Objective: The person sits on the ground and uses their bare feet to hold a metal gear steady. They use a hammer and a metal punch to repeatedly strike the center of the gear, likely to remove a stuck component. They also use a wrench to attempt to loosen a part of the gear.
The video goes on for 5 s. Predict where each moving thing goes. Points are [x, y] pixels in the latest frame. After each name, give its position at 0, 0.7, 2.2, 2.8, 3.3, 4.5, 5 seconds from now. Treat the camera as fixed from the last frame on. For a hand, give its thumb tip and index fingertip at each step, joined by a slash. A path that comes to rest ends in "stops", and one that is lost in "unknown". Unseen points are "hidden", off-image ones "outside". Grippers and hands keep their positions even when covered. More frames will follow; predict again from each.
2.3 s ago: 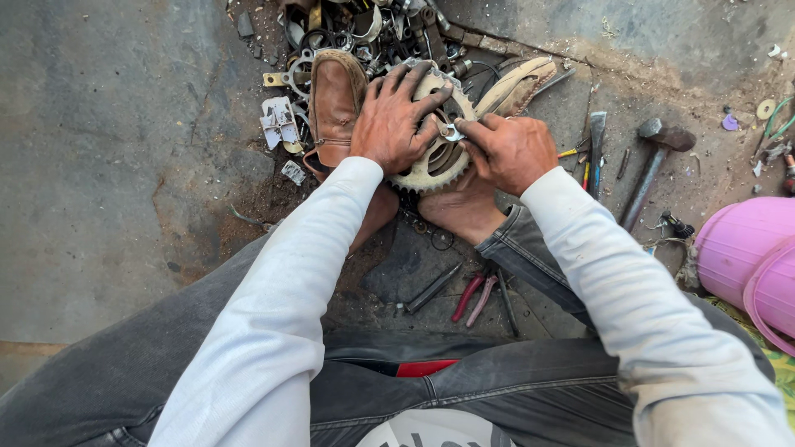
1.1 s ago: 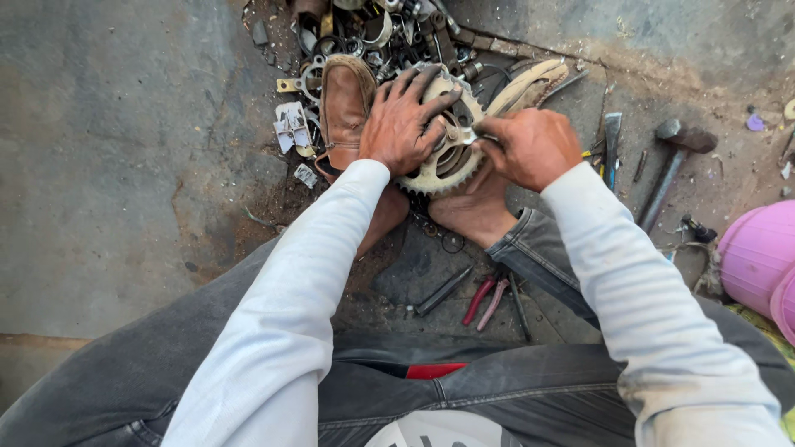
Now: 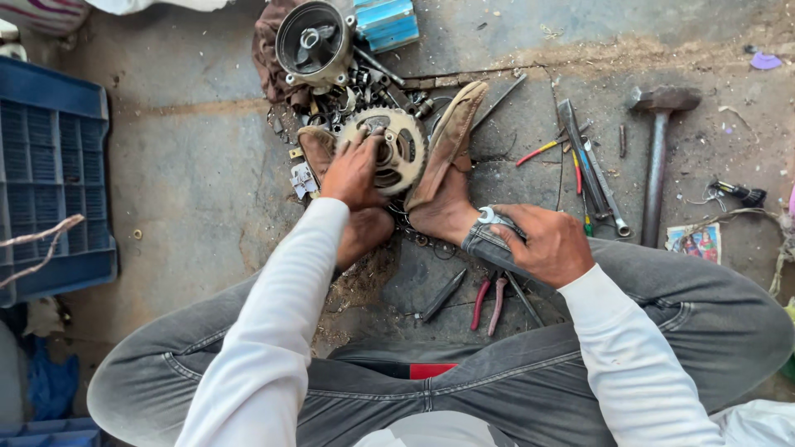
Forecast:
small open-end wrench: [504, 223] [553, 157] [543, 192] stops
heavy steel hammer: [657, 147] [657, 147] [641, 141] [643, 134] [713, 130] [591, 218] [579, 223]
long metal punch: [583, 159] [583, 159] [561, 153] [553, 192] [461, 190] [449, 176] [449, 173]
left hand: [385, 202]/[377, 134] [380, 200]/[364, 125] [574, 192]/[582, 185] [568, 210]/[597, 207] [502, 219]/[495, 202] [477, 180]/[474, 174] [473, 175]/[473, 171]
right hand: [493, 227]/[496, 207] [555, 164]/[564, 152] [622, 168]/[646, 165] [628, 157]/[656, 161] [699, 110]/[709, 96] [544, 250]/[558, 239] [566, 248]/[552, 244]

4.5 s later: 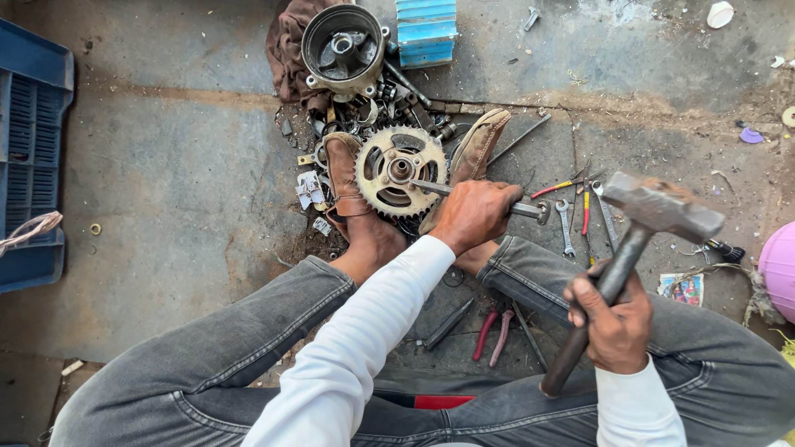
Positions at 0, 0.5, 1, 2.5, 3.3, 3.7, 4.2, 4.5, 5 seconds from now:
heavy steel hammer: [627, 255] [616, 258] [569, 264] [755, 379] [623, 267] [603, 273] [597, 271] [593, 272] [569, 267]
long metal punch: [481, 199] [480, 196] [478, 196] [475, 192] [482, 225] [474, 203] stops
left hand: [511, 206]/[508, 200] [507, 200]/[507, 196] [508, 195]/[507, 194] [503, 197]/[503, 194] [514, 239]/[511, 232] [503, 209]/[503, 210] [502, 201]/[502, 199] stops
right hand: [580, 283]/[594, 273] [607, 284]/[588, 277] [576, 285]/[548, 285] [721, 318]/[663, 308] [633, 294]/[591, 292] [612, 299]/[575, 299] [605, 293]/[570, 296] [601, 292]/[567, 297] [573, 281]/[545, 288]

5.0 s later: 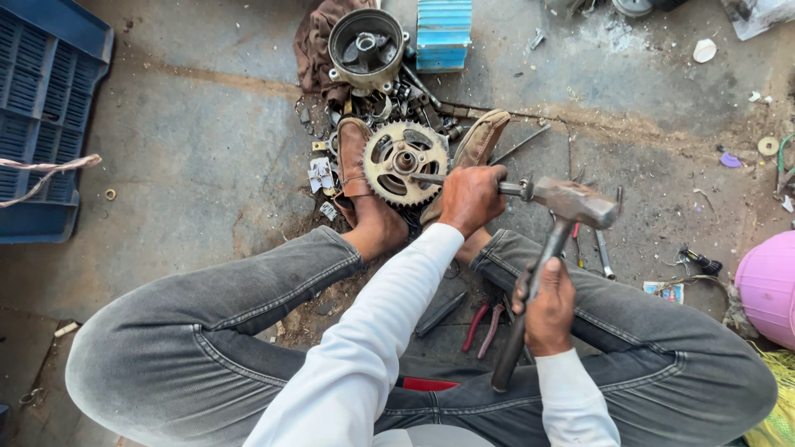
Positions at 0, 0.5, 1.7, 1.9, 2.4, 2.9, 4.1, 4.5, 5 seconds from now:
heavy steel hammer: [554, 248] [550, 244] [622, 269] [653, 273] [602, 261] [580, 252] [557, 239] [597, 249] [585, 254]
long metal punch: [472, 184] [471, 184] [470, 179] [471, 184] [466, 182] [467, 180] [475, 167] [471, 177] [468, 174]
left hand: [497, 183]/[499, 182] [497, 188]/[499, 187] [488, 195]/[494, 182] [489, 194]/[496, 185] [493, 186]/[495, 183] [492, 179]/[492, 180] [499, 185]/[507, 166] [499, 188]/[501, 183] [496, 175]/[496, 171]
right hand: [557, 259]/[531, 268] [556, 257]/[534, 269] [615, 294]/[580, 293] [647, 299]/[608, 287] [601, 285]/[568, 285] [584, 270]/[556, 276] [564, 272]/[537, 280] [602, 273]/[568, 281] [594, 270]/[561, 279]

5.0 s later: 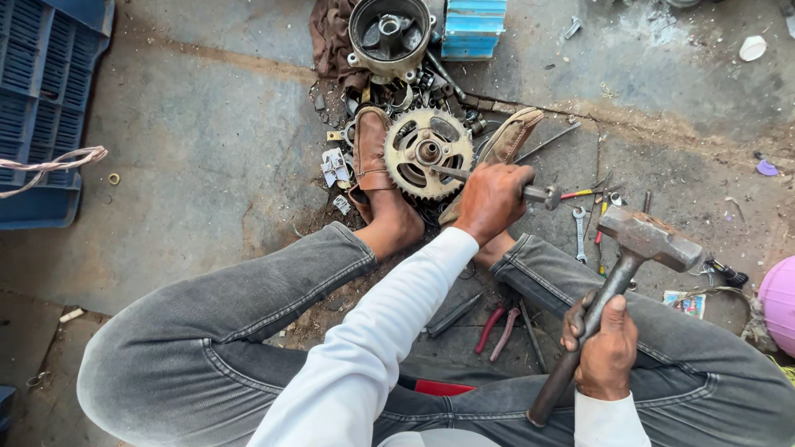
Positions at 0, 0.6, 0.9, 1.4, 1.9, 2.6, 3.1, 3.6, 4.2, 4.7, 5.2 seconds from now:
heavy steel hammer: [617, 279] [650, 253] [648, 244] [648, 221] [687, 245] [665, 244] [619, 262] [606, 260] [590, 260] stops
long metal punch: [494, 184] [494, 175] [499, 173] [495, 172] [492, 168] [493, 197] [494, 227] [481, 219] [481, 217] stops
left hand: [524, 187]/[525, 183] [524, 172]/[524, 170] [527, 168]/[527, 167] [518, 171]/[522, 166] [518, 167]/[521, 160] [520, 189]/[522, 188] [517, 255]/[522, 247] [512, 250]/[508, 238] [510, 247]/[506, 238] [510, 243]/[506, 235] [511, 237]/[509, 227]
right hand: [627, 298]/[588, 302] [665, 271]/[617, 276] [663, 261]/[617, 268] [660, 240]/[617, 249] [651, 246]/[610, 258] [681, 257]/[631, 263] [636, 267]/[595, 280] [623, 265]/[584, 278] [605, 265]/[571, 281] stops

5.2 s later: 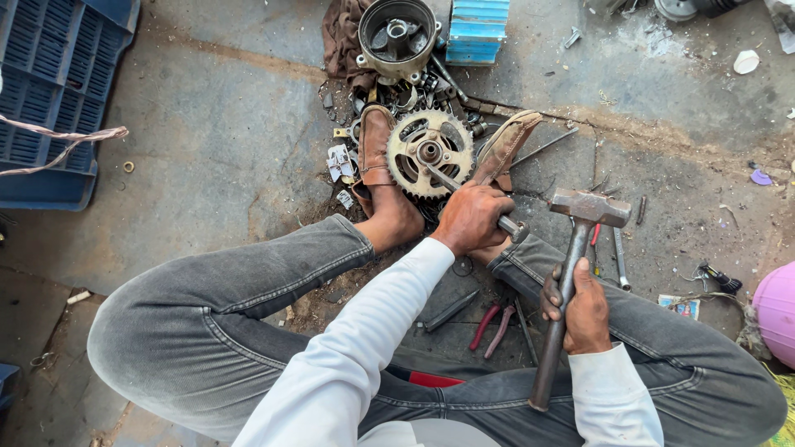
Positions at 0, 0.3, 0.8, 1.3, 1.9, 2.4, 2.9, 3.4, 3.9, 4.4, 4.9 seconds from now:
heavy steel hammer: [575, 255] [573, 254] [571, 254] [569, 254] [566, 254] [565, 252] [563, 253] [560, 254] stops

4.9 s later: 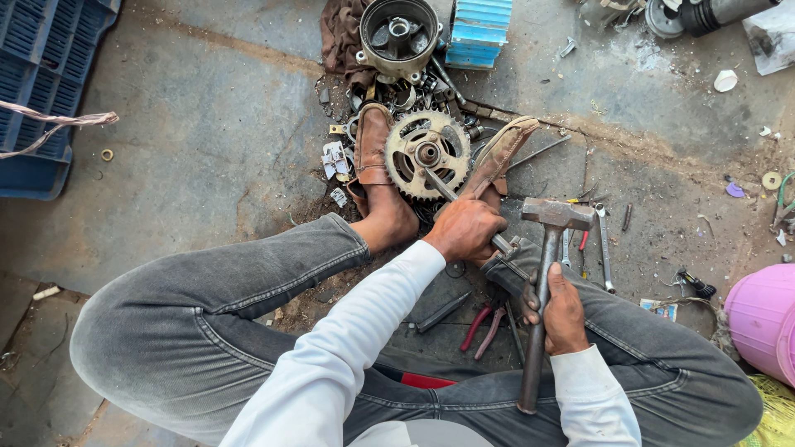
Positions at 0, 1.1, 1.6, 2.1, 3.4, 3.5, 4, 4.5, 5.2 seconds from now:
heavy steel hammer: [548, 261] [543, 259] [542, 258] [542, 258] [523, 295] [509, 284] [613, 381] [540, 295] [532, 285]
long metal punch: [468, 212] [475, 191] [473, 198] [470, 204] [465, 201] [463, 200] [465, 199] [469, 194] [472, 191]
left hand: [492, 242]/[492, 234] [509, 209]/[506, 207] [507, 220]/[502, 215] [506, 232]/[500, 221] [489, 220]/[494, 207] [491, 221]/[494, 208] [494, 218]/[493, 209] [491, 221]/[496, 210] [501, 214]/[498, 205]
right hand: [560, 265]/[532, 279] [555, 262]/[530, 279] [553, 262]/[529, 278] [554, 262]/[529, 278] [503, 310]/[499, 304] [497, 308]/[500, 300] [513, 299]/[510, 297] [529, 316]/[510, 312] [527, 306]/[508, 305]

